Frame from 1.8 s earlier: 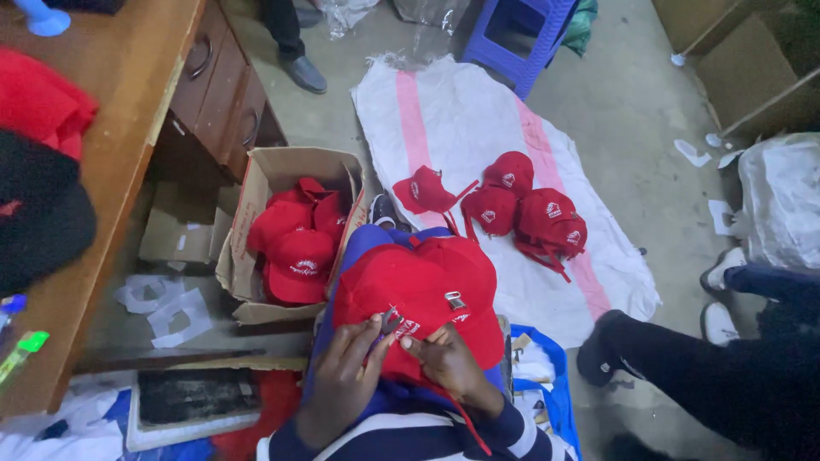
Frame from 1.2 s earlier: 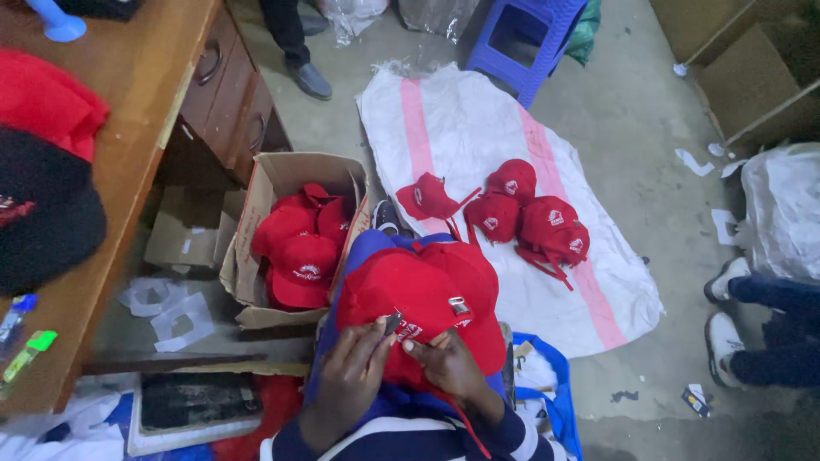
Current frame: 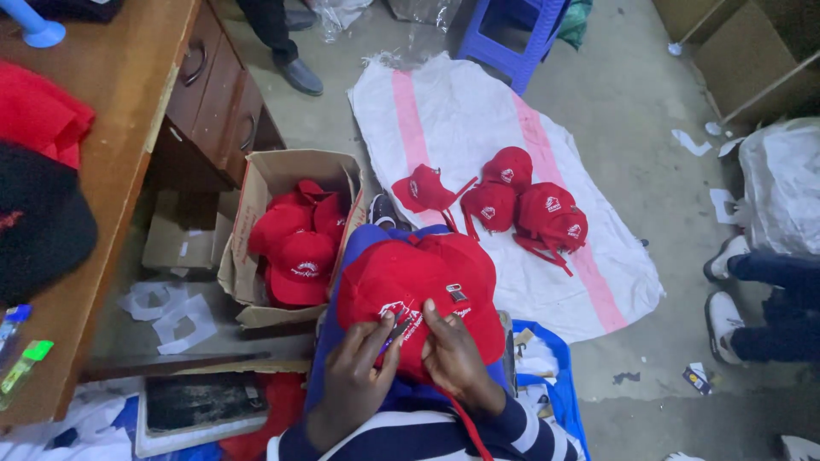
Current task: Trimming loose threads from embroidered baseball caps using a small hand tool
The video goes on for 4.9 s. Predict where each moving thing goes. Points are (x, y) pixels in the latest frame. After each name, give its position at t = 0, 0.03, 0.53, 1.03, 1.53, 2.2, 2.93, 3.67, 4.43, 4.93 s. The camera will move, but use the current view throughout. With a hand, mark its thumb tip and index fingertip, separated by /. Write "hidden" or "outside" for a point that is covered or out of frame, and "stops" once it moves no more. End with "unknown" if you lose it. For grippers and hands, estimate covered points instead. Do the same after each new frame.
small purple thread snips: (396, 333) (396, 333) (398, 321) (398, 323) (398, 311) (395, 309) (392, 313) (398, 310) (394, 325) (388, 319)
left hand: (400, 339)/(391, 314) (400, 339)/(392, 314) (395, 334)/(393, 314) (400, 335)/(394, 312) (397, 328)/(393, 309) (391, 325)/(402, 305) (390, 325)/(401, 305) (394, 315)/(403, 303) (400, 337)/(411, 317) (398, 327)/(411, 318)
right hand: (426, 302)/(422, 326) (426, 302)/(419, 323) (424, 305)/(426, 346) (426, 306)/(431, 343) (424, 332)/(423, 302) (424, 308)/(449, 340) (426, 308)/(434, 338) (430, 305)/(441, 341) (430, 303)/(452, 341) (428, 305)/(456, 341)

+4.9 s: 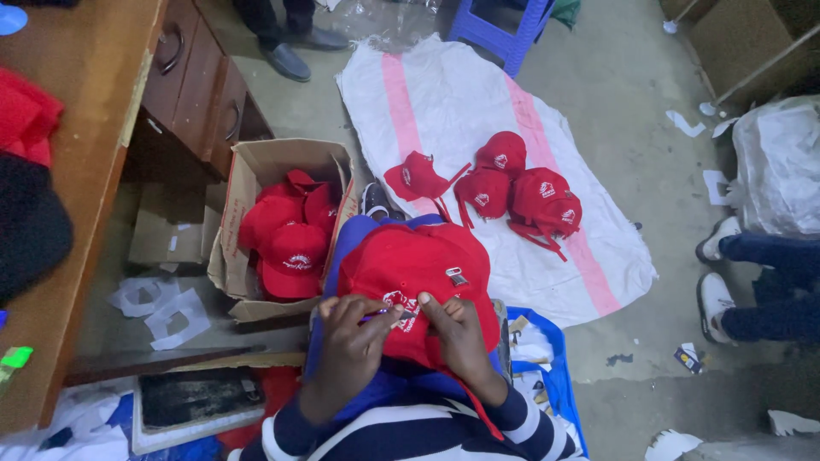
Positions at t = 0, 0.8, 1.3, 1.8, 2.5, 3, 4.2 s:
small purple thread snips: (381, 312) (385, 312) (394, 331) (395, 337) (393, 317) stops
left hand: (391, 321)/(404, 311) (403, 317)/(408, 311) (397, 342)/(389, 315) (400, 343)/(393, 320) (395, 332)/(388, 311) stops
right hand: (421, 296)/(451, 333) (428, 294)/(448, 331) (439, 277)/(418, 272) (437, 275)/(417, 272) (423, 284)/(442, 304) (423, 286)/(444, 306) (421, 290)/(442, 311)

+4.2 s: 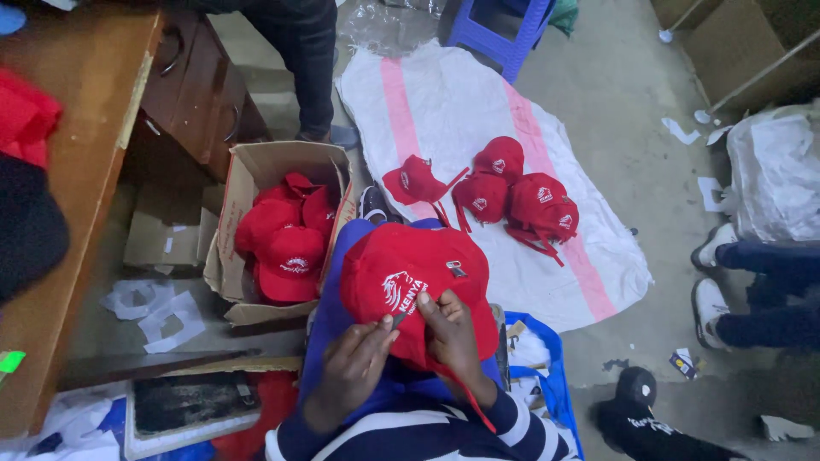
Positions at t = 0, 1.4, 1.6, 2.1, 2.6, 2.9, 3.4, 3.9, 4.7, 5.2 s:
small purple thread snips: (393, 327) hidden hidden hidden hidden (324, 338) (337, 337) (327, 338) (344, 336) (352, 334)
red embroidered baseball cap: (402, 279) (392, 276) (387, 267) (336, 285) (342, 282) (348, 279) (349, 275) (346, 275) (356, 270) (357, 279)
left hand: (395, 336)/(390, 319) (451, 380)/(471, 377) (394, 371)/(408, 371) (377, 334)/(368, 319) (366, 328)/(369, 304) (362, 341)/(372, 317) (365, 330)/(360, 345) (357, 323)/(347, 349) (361, 323)/(370, 329) (358, 338)/(362, 315)
right hand: (421, 295)/(442, 316) (399, 307)/(417, 313) (455, 258)/(416, 280) (375, 308)/(368, 272) (372, 306)/(366, 292) (382, 302)/(372, 287) (384, 300)/(374, 278) (381, 304)/(374, 290) (385, 297)/(387, 295) (380, 310)/(374, 302)

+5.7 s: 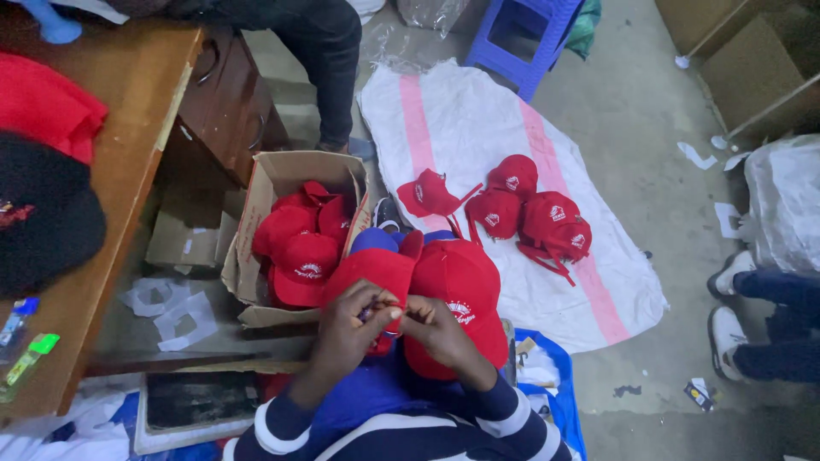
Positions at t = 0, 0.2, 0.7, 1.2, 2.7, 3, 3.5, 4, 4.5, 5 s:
small purple thread snips: (368, 311) (358, 303) (364, 315) (354, 326) (386, 346) (385, 345) (383, 337) (358, 331) (355, 321) (359, 328)
red embroidered baseball cap: (372, 284) (362, 283) (364, 293) (366, 289) (364, 298) (364, 293) (367, 293) (364, 299) (363, 300) (364, 314)
left hand: (398, 308)/(393, 309) (388, 298)/(370, 314) (388, 308)/(386, 314) (380, 320)/(382, 311) (379, 358)/(392, 319) (373, 352)/(393, 326) (383, 337)/(390, 322) (386, 324)/(381, 323) (382, 324)/(383, 326) (379, 321)/(375, 321)
right hand: (388, 323)/(386, 324) (392, 338)/(381, 305) (385, 326)/(383, 317) (393, 308)/(380, 284) (398, 317)/(386, 303) (398, 317)/(389, 308) (400, 316)/(392, 311) (394, 319)/(377, 296) (397, 320)/(380, 298) (379, 341)/(364, 306)

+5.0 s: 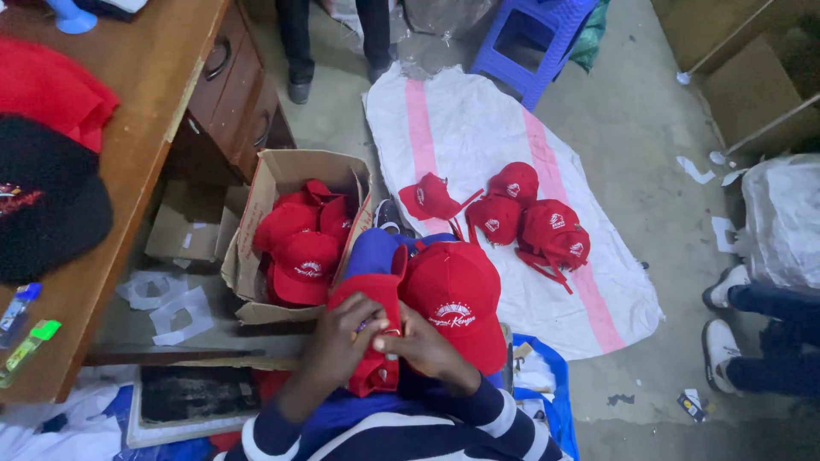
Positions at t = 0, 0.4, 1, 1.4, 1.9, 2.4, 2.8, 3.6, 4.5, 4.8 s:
small purple thread snips: (361, 328) (331, 277) (255, 282) (249, 297) (263, 298) hidden hidden (416, 301) (383, 361) (372, 379)
red embroidered baseball cap: (366, 314) (366, 352) (340, 281) (339, 276) (310, 228) stops
red embroidered baseball cap: (452, 298) (452, 298) (452, 298) (452, 298) (452, 298) (464, 288) (434, 245) (448, 294) (407, 265) (412, 291)
left hand: (381, 321)/(377, 321) (352, 276)/(366, 263) (274, 267)/(270, 261) (267, 282)/(263, 280) (273, 282)/(282, 277) (450, 369)/(458, 338) (414, 316)/(411, 301) (410, 312)/(411, 283) (373, 348)/(390, 319) (379, 374)/(396, 351)
right hand: (382, 341)/(367, 306) (397, 363)/(393, 365) (374, 350)/(378, 281) (382, 332)/(376, 291) (466, 320)/(457, 305) (481, 354)/(465, 334) (485, 315)/(457, 312) (471, 382)/(451, 327) (464, 309)/(432, 283) (448, 288)/(443, 269)

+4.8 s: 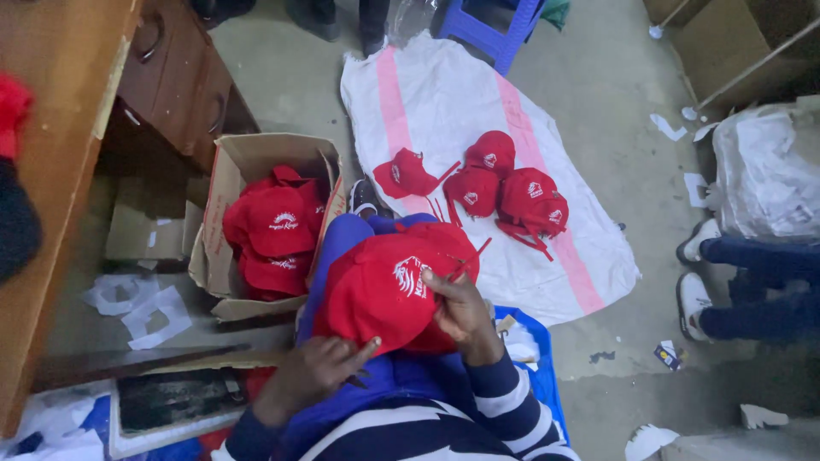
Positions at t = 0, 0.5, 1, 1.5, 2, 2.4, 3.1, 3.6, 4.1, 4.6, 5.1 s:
small purple thread snips: (355, 379) (372, 334) (370, 339) (366, 337) (366, 339) (369, 336) (371, 331) stops
red embroidered baseball cap: (384, 289) (367, 312) (366, 313) (360, 313) (359, 314) (360, 311) (363, 307) (364, 305) stops
left hand: (362, 373)/(378, 347) (381, 353)/(362, 312) (377, 352)/(361, 323) (363, 354)/(355, 327) (366, 353)/(359, 326) (370, 352)/(360, 324) (367, 348)/(361, 322) (360, 345)/(363, 322) (359, 344)/(375, 315) stops
right hand: (425, 277)/(419, 256) (383, 342)/(406, 350) (384, 345)/(388, 347) (380, 345)/(380, 338) (380, 343)/(380, 334) (382, 341)/(381, 329) (381, 338)/(379, 328) (398, 322)/(391, 311) (405, 313)/(396, 301) (406, 313)/(401, 289) (404, 313)/(396, 294)

